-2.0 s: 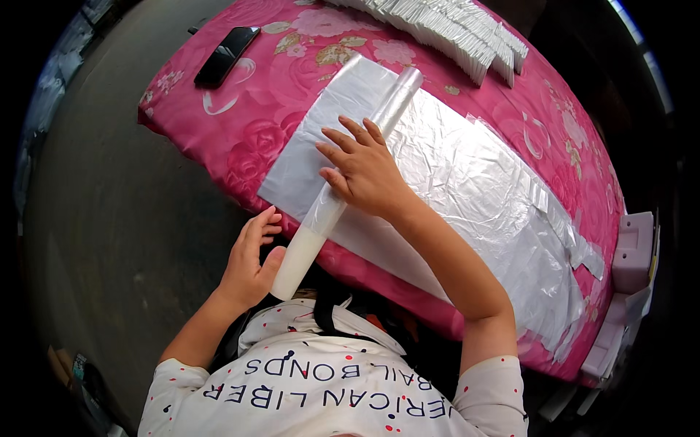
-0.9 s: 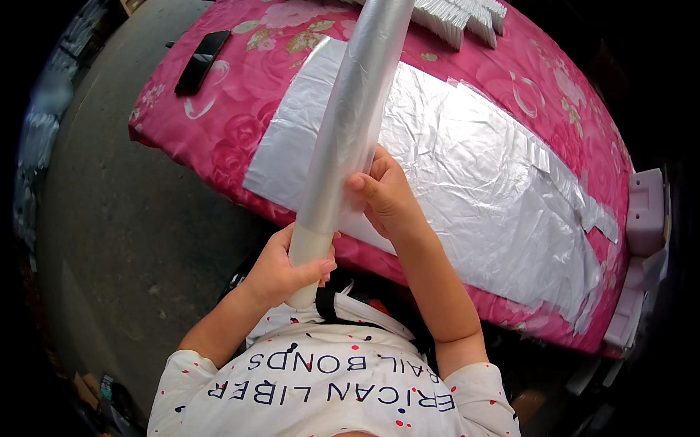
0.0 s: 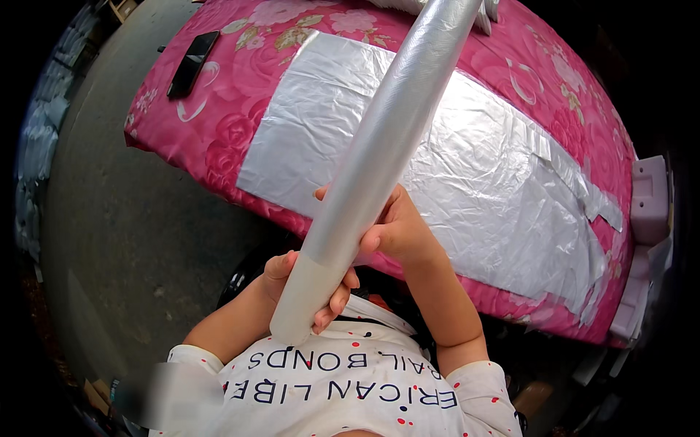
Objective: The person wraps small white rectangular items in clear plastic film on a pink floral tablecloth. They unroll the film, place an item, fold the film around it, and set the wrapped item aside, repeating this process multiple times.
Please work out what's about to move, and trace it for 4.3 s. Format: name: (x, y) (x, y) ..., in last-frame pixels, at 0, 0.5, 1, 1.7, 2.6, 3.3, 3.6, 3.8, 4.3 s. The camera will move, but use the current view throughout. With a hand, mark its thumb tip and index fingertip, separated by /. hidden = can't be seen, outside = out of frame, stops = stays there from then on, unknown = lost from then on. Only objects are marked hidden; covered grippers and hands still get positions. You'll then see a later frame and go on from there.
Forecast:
white plastic pipe: (382, 147) (379, 140) (363, 238) (340, 262) (437, 183) (459, 183) (532, 160) (453, 214) (458, 122)
translucent plastic bag: (392, 126) (394, 117) (396, 214) (450, 207) (458, 163) (442, 157) (439, 175) (438, 179) (431, 190)
left hand: (277, 247)/(354, 276) (329, 211)/(345, 211) (314, 288)/(313, 288) (285, 306)/(298, 294) (397, 284)/(422, 231) (398, 300)/(416, 247) (395, 291)/(426, 246) (389, 281)/(421, 253) (397, 282)/(424, 264)
right hand: (368, 242)/(331, 198) (331, 233)/(336, 219) (504, 160)/(483, 161) (521, 159)/(518, 165) (492, 120)/(490, 127) (477, 220)/(484, 185) (536, 213)/(550, 186) (484, 250)/(485, 218) (485, 146)/(477, 117)

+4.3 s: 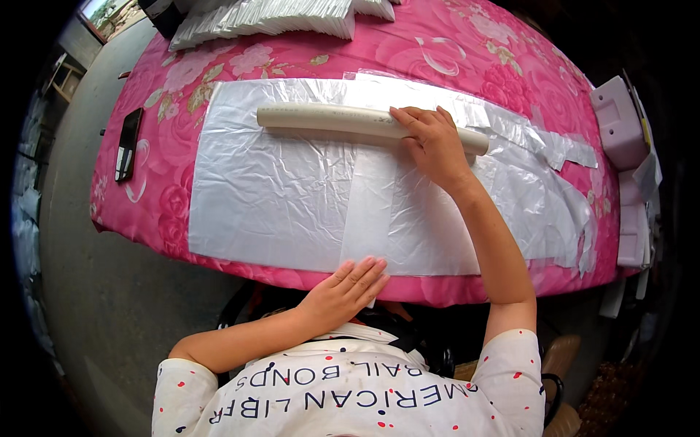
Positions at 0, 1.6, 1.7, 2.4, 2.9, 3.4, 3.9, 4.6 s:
white plastic pipe: (375, 123) (380, 108) stops
translucent plastic bag: (370, 199) (378, 170) (377, 170) (377, 173) (377, 222) (377, 226) (379, 199) (385, 205)
left hand: (363, 297)/(383, 274) (378, 246)/(375, 194) (379, 249)/(375, 197) (361, 228)/(367, 210) (363, 280)/(370, 255) (352, 260)/(370, 244) (362, 211)/(346, 168) (399, 242)/(378, 172)
right hand: (411, 138)/(392, 111) (390, 199)/(393, 210) (389, 199)/(393, 210) (396, 209)/(383, 183) (395, 252)/(384, 241) (398, 253)/(389, 241) (397, 207)/(397, 217) (392, 202)/(397, 216)

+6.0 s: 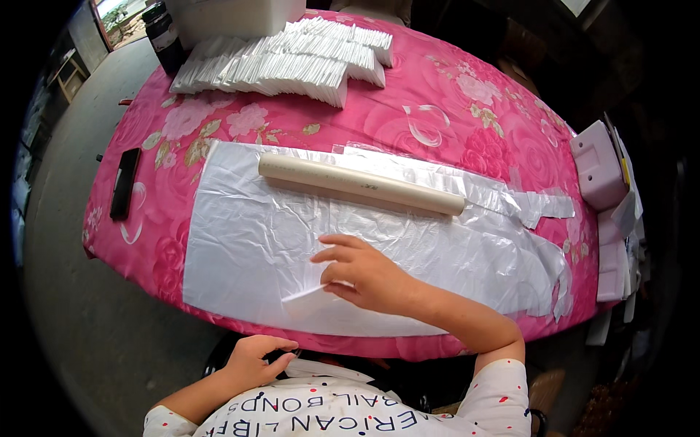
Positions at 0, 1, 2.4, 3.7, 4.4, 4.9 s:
white plastic pipe: (363, 185) (361, 228) (424, 284) (416, 277) stops
translucent plastic bag: (310, 296) (411, 130) stops
translucent plastic bag: (388, 235) (388, 235) (410, 272) (335, 248) (331, 241) (332, 237)
thin clear plastic scrap strip: hidden hidden hidden hidden (436, 217) (521, 198)
left hand: (290, 357)/(293, 346) (349, 325)/(356, 288) (396, 310)/(396, 303) (400, 296)/(414, 262) (400, 299)/(404, 260) (398, 300)/(402, 263)
right hand: (329, 284)/(332, 278) (402, 286)/(405, 260) (407, 382)/(411, 355) (400, 370)/(403, 364) (434, 213)/(424, 225) (548, 184)/(546, 175)

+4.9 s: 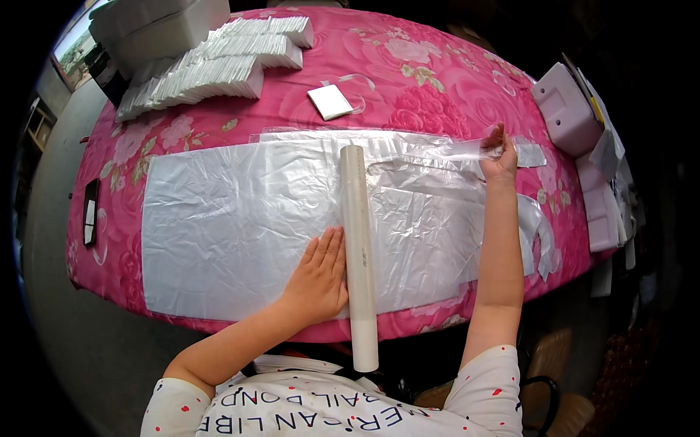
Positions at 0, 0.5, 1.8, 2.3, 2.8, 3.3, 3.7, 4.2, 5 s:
white plastic pipe: (359, 256) (359, 256) (359, 256) (357, 256) (358, 256) (354, 257) (278, 256) (230, 258) (161, 268)
translucent plastic bag: (284, 227) (280, 232) (280, 257) (261, 252) (257, 236) (248, 231) (243, 232) (223, 234) (154, 244)
thin clear plastic scrap strip: (476, 151) (495, 136) hidden hidden hidden hidden hidden hidden hidden
left hand: (342, 280)/(340, 240) (344, 279)/(342, 238) (245, 246)/(246, 220) (164, 255)/(169, 236) (332, 174)/(336, 161) (299, 169)/(316, 171) (166, 232)/(177, 220) (154, 313)/(155, 301) (166, 369)/(191, 338)
right hand: (504, 131)/(500, 121) (486, 137)/(445, 106) (340, 279)/(339, 247) (339, 282)/(337, 254) (339, 282)/(336, 256) (331, 290)/(329, 258) (228, 341)/(206, 324) (236, 287)/(214, 252) (127, 251)/(143, 213)

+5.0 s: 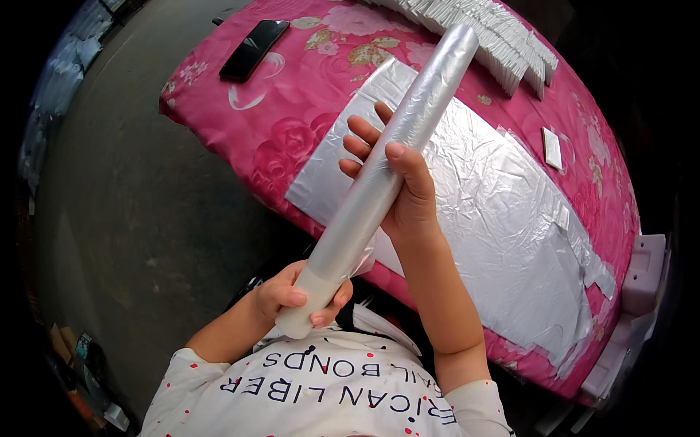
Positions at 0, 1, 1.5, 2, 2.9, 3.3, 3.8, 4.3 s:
white plastic pipe: (378, 180) (426, 220) (385, 262) (377, 271) (388, 308) (456, 245) (453, 245) (554, 223)
translucent plastic bag: (396, 153) (451, 198) (421, 242) (424, 254) (480, 233) (474, 206) (463, 216) (459, 226)
left hand: (305, 295)/(353, 270) (377, 311)/(403, 288) (342, 287)/(338, 304) (336, 304)/(328, 311) (316, 308)/(329, 282) (429, 280)/(457, 256) (406, 331)/(434, 285) (406, 326)/(438, 280)
right hand: (388, 142)/(389, 108) (452, 180)/(446, 157) (525, 185)/(521, 178) (487, 221)/(479, 226) (556, 203)/(551, 202) (521, 173)/(517, 174) (497, 231)/(513, 202) (538, 262)/(555, 244)

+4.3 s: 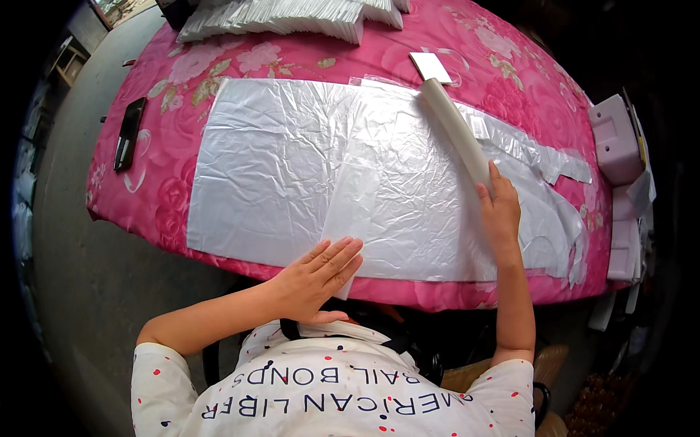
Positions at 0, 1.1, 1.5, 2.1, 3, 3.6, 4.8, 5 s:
white plastic pipe: (464, 140) (376, 124) stops
translucent plastic bag: (352, 197) (353, 213) (352, 223) (360, 180) (361, 188) (353, 230) (360, 203) (353, 204)
left hand: (348, 315)/(356, 259) (330, 302)/(351, 287) (329, 267)/(347, 233) (359, 261)/(356, 205) (339, 231)/(346, 218) (331, 261)/(346, 243) (383, 241)/(352, 172) (381, 242)/(351, 170)
right hand: (471, 187)/(480, 160) (379, 239)/(348, 219) (373, 253)/(363, 236) (370, 202)/(376, 221) (385, 208)/(368, 189) (375, 250)/(365, 236) (363, 213)/(376, 222) (375, 228)/(391, 228)

